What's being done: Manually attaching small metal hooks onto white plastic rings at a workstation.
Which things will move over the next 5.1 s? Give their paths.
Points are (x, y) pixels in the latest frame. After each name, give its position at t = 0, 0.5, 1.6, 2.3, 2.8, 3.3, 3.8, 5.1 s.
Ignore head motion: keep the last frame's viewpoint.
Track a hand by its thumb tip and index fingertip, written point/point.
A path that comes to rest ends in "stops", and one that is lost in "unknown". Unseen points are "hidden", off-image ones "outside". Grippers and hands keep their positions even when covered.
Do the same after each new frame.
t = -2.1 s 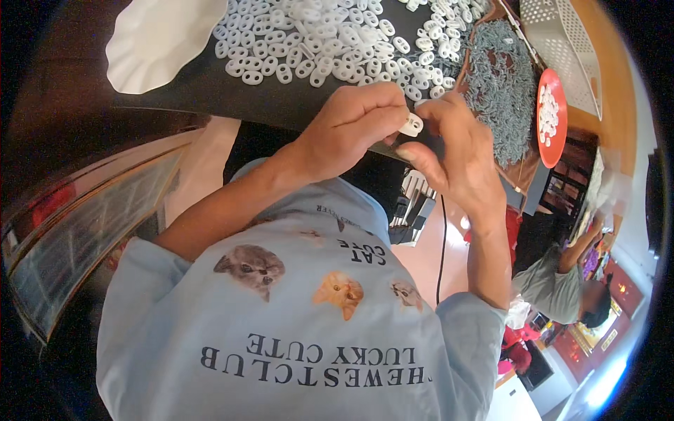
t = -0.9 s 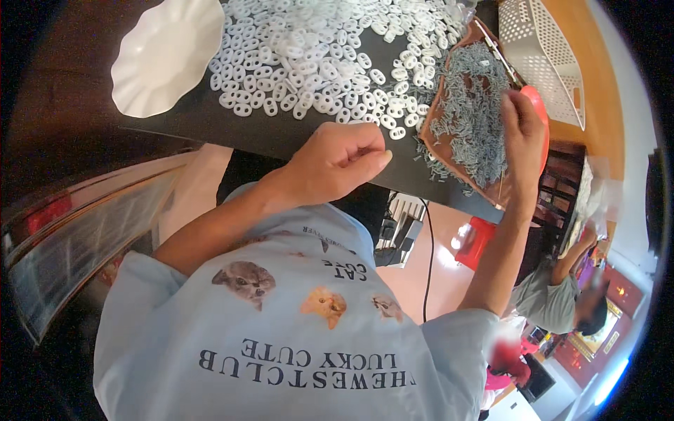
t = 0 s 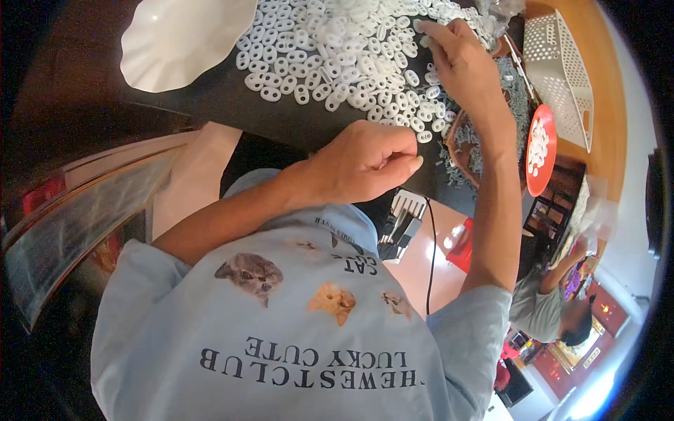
white oval plastic ring: hidden hidden (409, 124) (418, 152) (420, 161) (416, 161) stops
left hand: (412, 164)/(398, 165) (412, 164)/(396, 165) (408, 138)/(414, 138) (416, 164)/(413, 171) (415, 164)/(411, 173) (412, 160)/(403, 171) (413, 161)/(403, 171) (405, 161)/(399, 170)
right hand: (436, 44)/(426, 28) (416, 36)/(412, 27) (419, 151)/(421, 127) (431, 165)/(432, 157) (488, 148)/(486, 136) (506, 127)/(504, 111) (495, 120)/(488, 107) (497, 115)/(496, 100)

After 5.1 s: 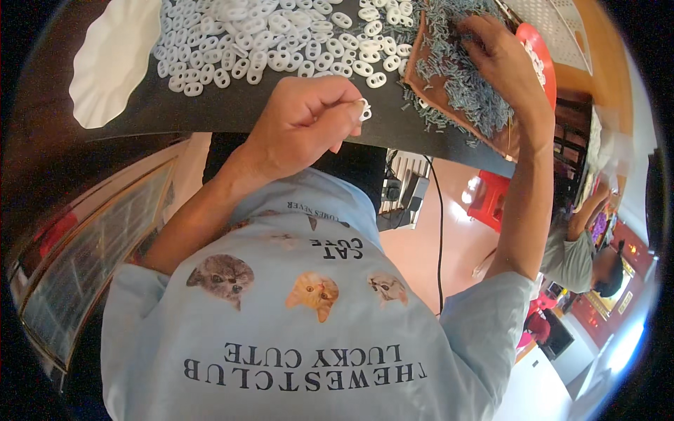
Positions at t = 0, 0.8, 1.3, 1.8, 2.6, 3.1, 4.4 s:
white oval plastic ring: (364, 109) (366, 108) (367, 108) (369, 108) (364, 94) (362, 85) (357, 84)
small grey metal hook: hidden hidden hidden hidden hidden (379, 70) (364, 74)
left hand: (353, 112)/(352, 125) (356, 110)/(356, 124) (358, 110)/(357, 122) (360, 108)/(356, 125) (354, 91)/(360, 113) (352, 86)/(359, 104) (348, 81)/(346, 107)
right hand: (472, 43)/(466, 26) (476, 45)/(469, 30) (474, 45)/(472, 36) (481, 41)/(483, 33) (421, 53)/(410, 40) (388, 73)/(390, 77) (366, 70)/(374, 85)

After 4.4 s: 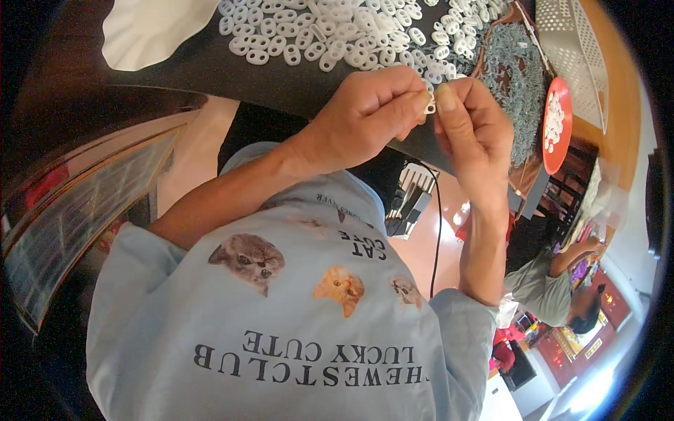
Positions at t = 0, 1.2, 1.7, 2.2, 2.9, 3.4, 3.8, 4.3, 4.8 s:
white oval plastic ring cover: hidden hidden hidden hidden (420, 26) (426, 27) (448, 88) (442, 97) (440, 97)
right hand: (439, 94)/(439, 108) (435, 99)/(436, 111) (440, 91)/(434, 103) (441, 45)/(446, 46) (434, 28)/(440, 18) (426, 28)/(441, 25) (458, 78)/(457, 93) (448, 86)/(448, 99) (445, 86)/(448, 101)

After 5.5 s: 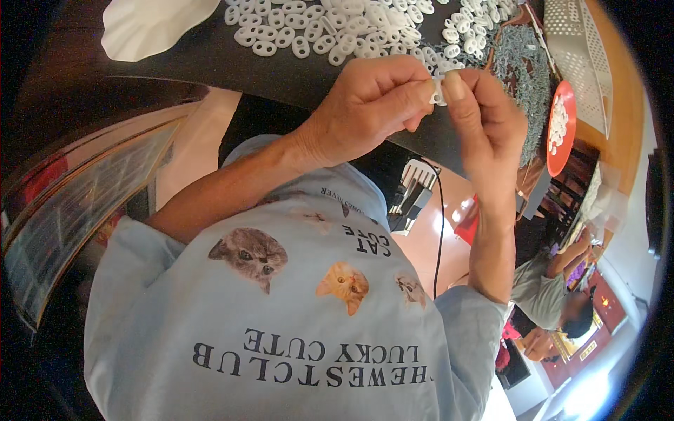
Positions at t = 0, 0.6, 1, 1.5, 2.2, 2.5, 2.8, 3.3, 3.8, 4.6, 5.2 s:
white oval plastic ring: (435, 97) (438, 106) (438, 110) (440, 111) (437, 125) (436, 128) (435, 131) (439, 131) (566, 132) hidden hidden
white oval plastic ring cover: (441, 92) (442, 106) (441, 110) (442, 112) (437, 124) (435, 128) (434, 131) (438, 130) (566, 132) hidden hidden
left hand: (431, 91)/(426, 114) (431, 91)/(427, 110) (436, 100)/(429, 114) (439, 100)/(432, 117) (429, 112)/(412, 130) (425, 118)/(405, 133) (431, 115)/(417, 133) (435, 113)/(422, 131) (429, 125)/(408, 137) (432, 130)/(408, 136) (439, 94)/(428, 117)
right hand: (443, 86)/(445, 94) (430, 119)/(446, 90) (433, 123)/(447, 98) (427, 133)/(449, 100) (419, 130)/(439, 116) (413, 133)/(432, 117) (424, 139)/(439, 119) (455, 129)/(448, 134) (574, 135)/(564, 144) (446, 2)/outside (462, 6)/(466, 3)

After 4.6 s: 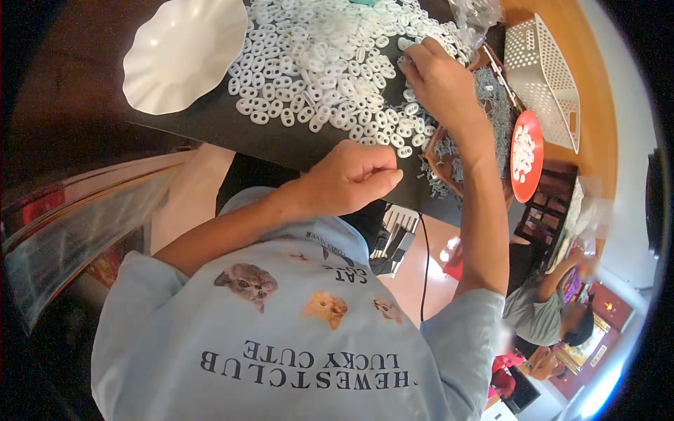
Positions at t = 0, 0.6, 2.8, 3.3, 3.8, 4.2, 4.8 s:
white oval plastic ring: (404, 61) (411, 62) (408, 175) (424, 154) (416, 147) stops
left hand: (395, 178)/(376, 185) (396, 150)/(391, 168) (405, 174)/(400, 184) (422, 150)/(426, 161) (409, 138)/(420, 146) (408, 136)/(420, 150) (414, 154)/(414, 160)
right hand: (408, 64)/(411, 52) (417, 69)/(422, 65) (477, 129)/(479, 128) (453, 152)/(458, 148) (435, 156)/(435, 143) (436, 156)/(437, 147) (433, 142)/(430, 148)

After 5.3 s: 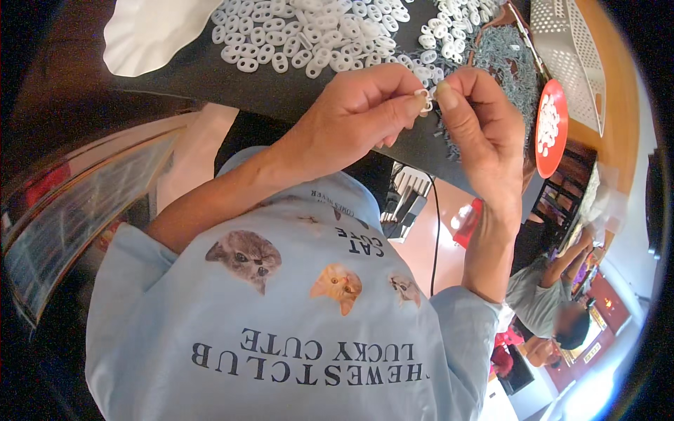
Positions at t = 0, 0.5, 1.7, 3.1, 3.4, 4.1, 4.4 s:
white oval plastic ring: (424, 101) (412, 102) (401, 106) (398, 92) stops
small grey metal hook: (433, 93) (417, 93) (407, 98) hidden hidden hidden hidden
left hand: (422, 106)/(422, 117) (411, 100)/(413, 117) (401, 102)/(394, 121) (394, 88)/(394, 107) stops
right hand: (443, 92)/(443, 102) (425, 92)/(426, 104) (414, 100)/(417, 109) (420, 19)/(413, 6) (421, 23)/(414, 11) (415, 30)/(422, 15) (410, 22)/(431, 22)

